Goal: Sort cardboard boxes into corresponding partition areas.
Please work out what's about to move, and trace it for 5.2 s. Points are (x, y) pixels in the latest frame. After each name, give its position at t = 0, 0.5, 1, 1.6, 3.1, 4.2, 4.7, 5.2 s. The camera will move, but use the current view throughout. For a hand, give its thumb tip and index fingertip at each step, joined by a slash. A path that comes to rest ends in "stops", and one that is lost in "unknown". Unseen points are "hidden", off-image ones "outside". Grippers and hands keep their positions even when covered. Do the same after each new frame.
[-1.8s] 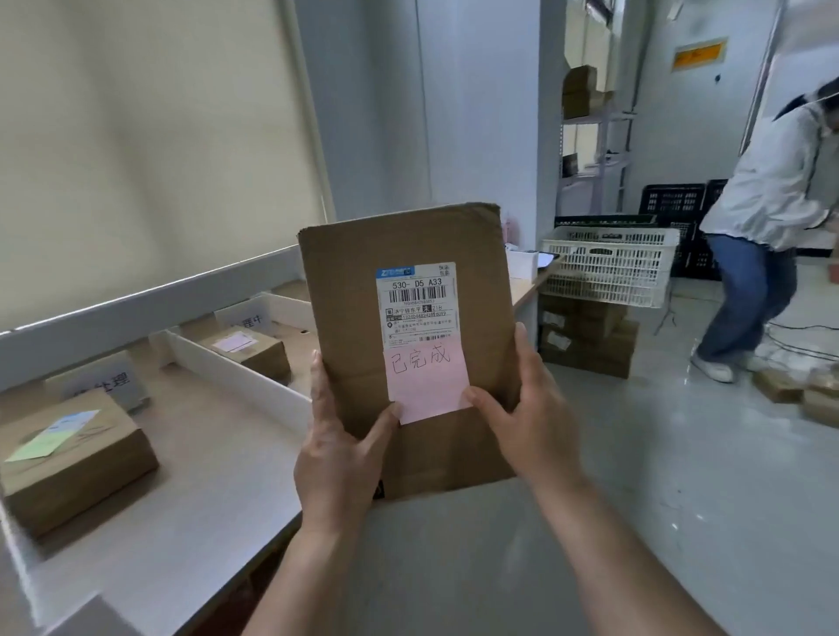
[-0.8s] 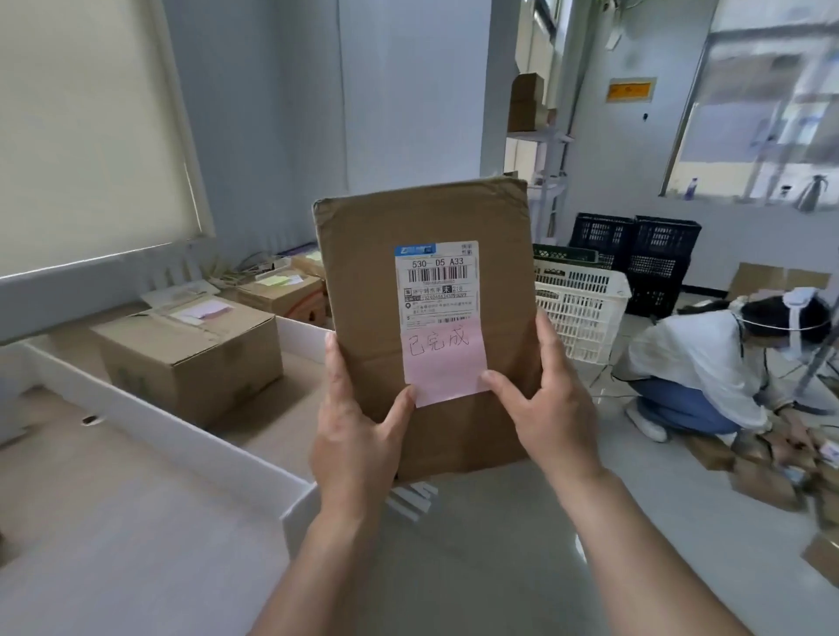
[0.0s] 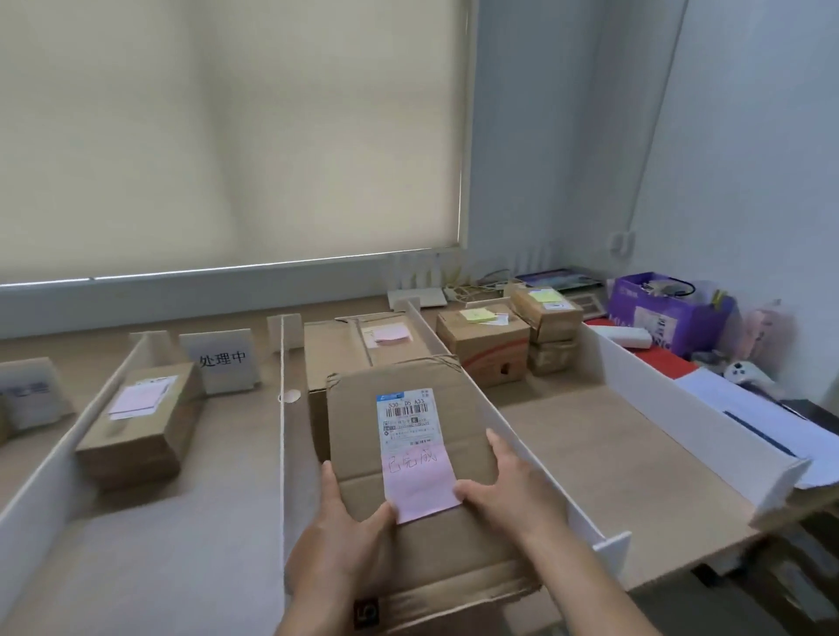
large cardboard box with pink note: (426, 489) (412, 487) (393, 475) (394, 475) hidden hidden hidden hidden
left hand: (389, 493)/(318, 450) (378, 488)/(339, 474) (355, 462)/(310, 445) (359, 450)/(294, 427) unknown
right hand: (454, 479)/(489, 421) (436, 465)/(454, 445) (415, 445)/(433, 426) (413, 428)/(440, 395) outside outside outside outside

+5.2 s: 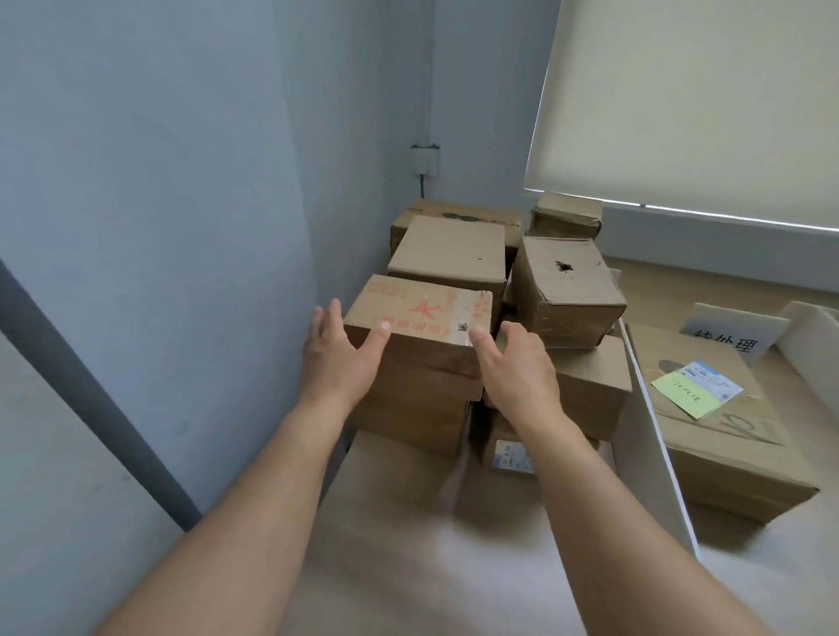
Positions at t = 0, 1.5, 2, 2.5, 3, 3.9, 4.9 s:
small box with red print and blue note: (419, 330) (477, 510) (473, 537) (475, 553) (515, 543) (542, 528) hidden
left hand: (383, 318)/(331, 292) (422, 501)/(414, 470) (404, 529)/(403, 511) (388, 504)/(371, 492) (424, 505)/(416, 509) (504, 570)/(494, 497) unknown
right hand: (475, 320)/(499, 319) (546, 520)/(561, 489) (540, 543)/(550, 540) (565, 516)/(595, 536) (549, 518)/(561, 540) (577, 586)/(604, 523) unknown

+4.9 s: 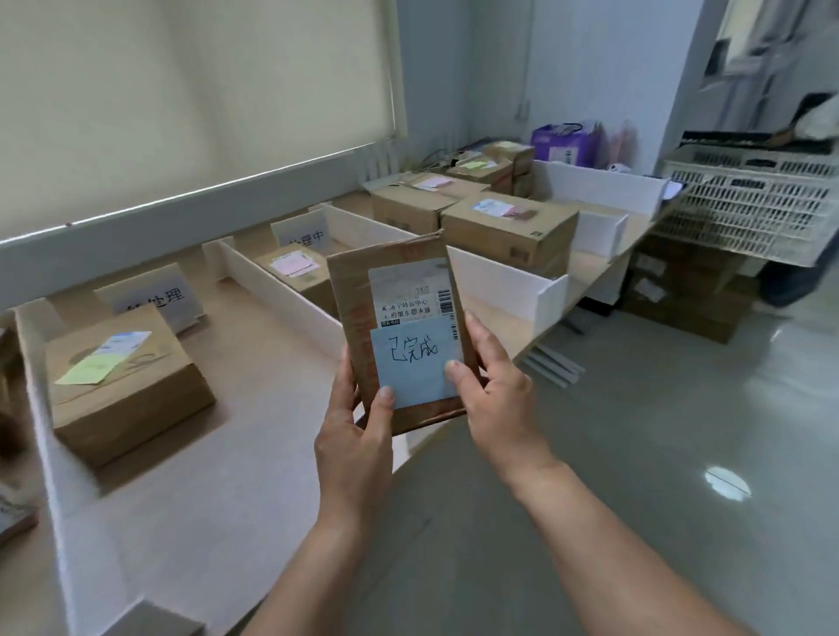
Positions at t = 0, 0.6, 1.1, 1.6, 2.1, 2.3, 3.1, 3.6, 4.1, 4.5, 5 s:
small box with red print and blue note: (404, 334) (520, 202) (526, 164) (523, 145) (437, 149) (413, 158) (407, 166) (411, 170) (411, 170) (411, 170) hidden
left hand: (385, 388)/(356, 338) (513, 229)/(494, 195) (523, 184)/(508, 159) (533, 154)/(515, 136) (449, 147)/(424, 141) (421, 153)/(399, 150) (419, 152)/(388, 162) (449, 154)/(416, 151) (502, 166)/(473, 159) (513, 192)/(487, 197) (456, 272)/(417, 286)
right hand: (449, 361)/(462, 307) (553, 217)/(565, 182) (551, 174)/(559, 148) (543, 152)/(545, 127) (454, 151)/(447, 139) (428, 156)/(422, 146) (420, 156)/(417, 159) (456, 153)/(449, 147) (502, 170)/(487, 158) (535, 173)/(491, 179) (467, 250)/(406, 271)

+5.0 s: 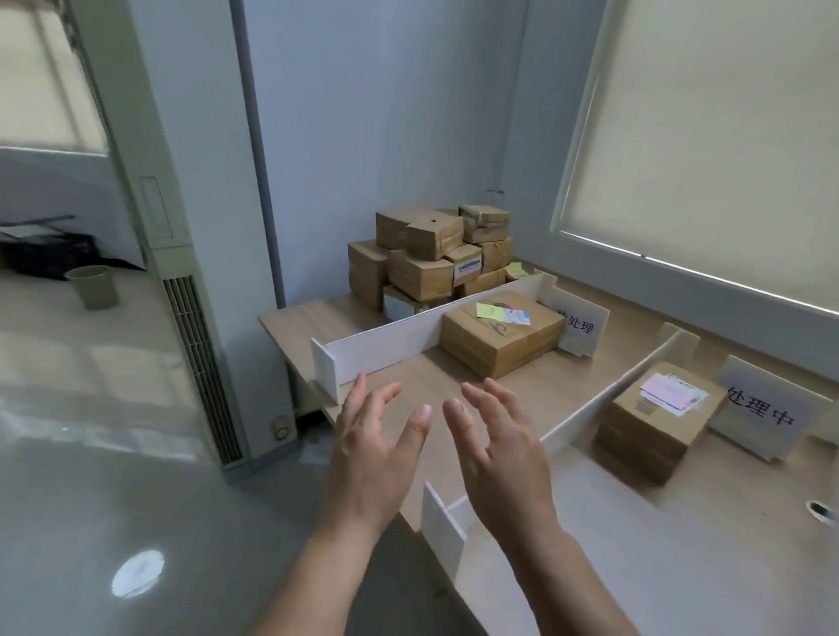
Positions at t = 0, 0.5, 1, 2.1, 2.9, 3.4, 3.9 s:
small box with hole and blue note: (434, 235) (434, 235) (434, 235) (430, 231) (358, 297) (356, 318) (353, 331)
left hand: (426, 402)/(405, 370) (279, 347)/(277, 334) (320, 263)/(314, 254) (409, 217)/(412, 225) (350, 253)/(353, 270) (338, 294)/(345, 297) (335, 306)/(348, 304)
right hand: (449, 403)/(455, 378) (302, 336)/(324, 323) (340, 264)/(355, 257) (425, 222)/(432, 232) (372, 256)/(378, 277) (357, 300)/(362, 306) (360, 311)/(370, 324)

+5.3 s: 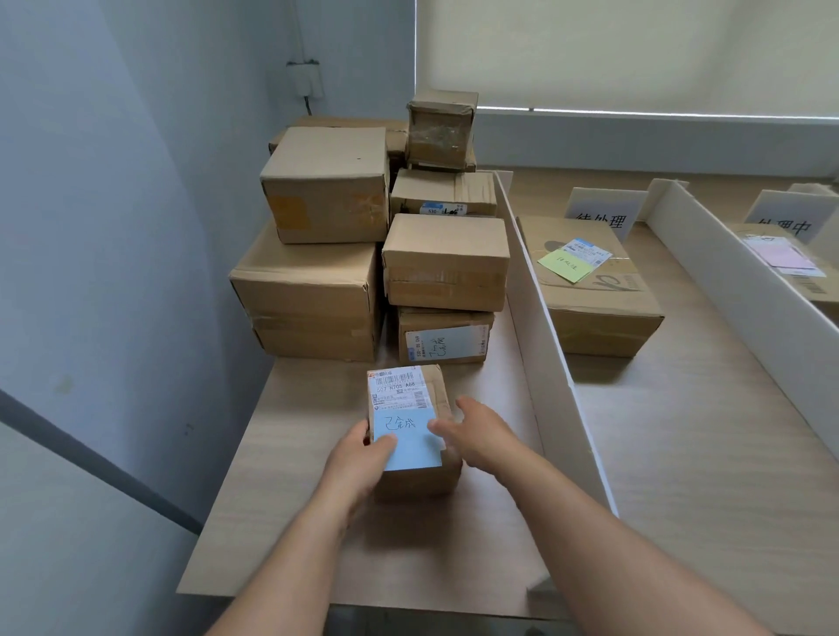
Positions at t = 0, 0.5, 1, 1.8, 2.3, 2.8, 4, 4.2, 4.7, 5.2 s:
small box with hole and blue note: (412, 429) (418, 397) (584, 327) outside outside outside outside outside outside outside
left hand: (388, 439)/(394, 424) (400, 439)/(397, 402) (545, 368)/(533, 307) outside outside outside outside outside outside outside
right hand: (431, 420)/(448, 402) (443, 418)/(459, 366) (613, 371)/(653, 307) outside unknown

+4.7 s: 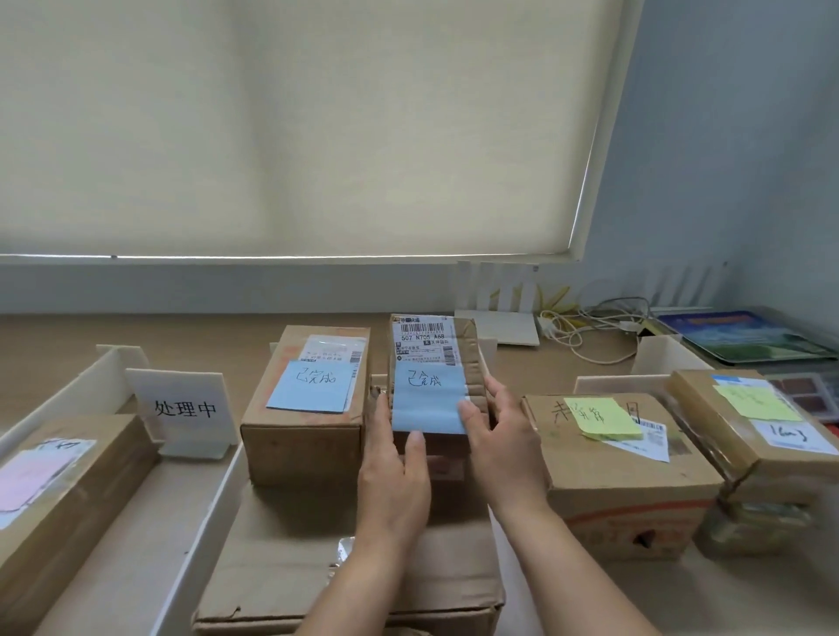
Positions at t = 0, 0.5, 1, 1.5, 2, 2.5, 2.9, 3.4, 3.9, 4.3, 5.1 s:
small box with hole and blue note: (435, 380) (416, 393) (421, 405) (421, 405) (421, 405) hidden hidden hidden hidden hidden hidden
left hand: (414, 427)/(383, 384) (406, 445)/(361, 393) (400, 513)/(379, 445) outside unknown
right hand: (466, 397)/(479, 368) (455, 429)/(467, 383) (450, 517)/(458, 453) outside unknown

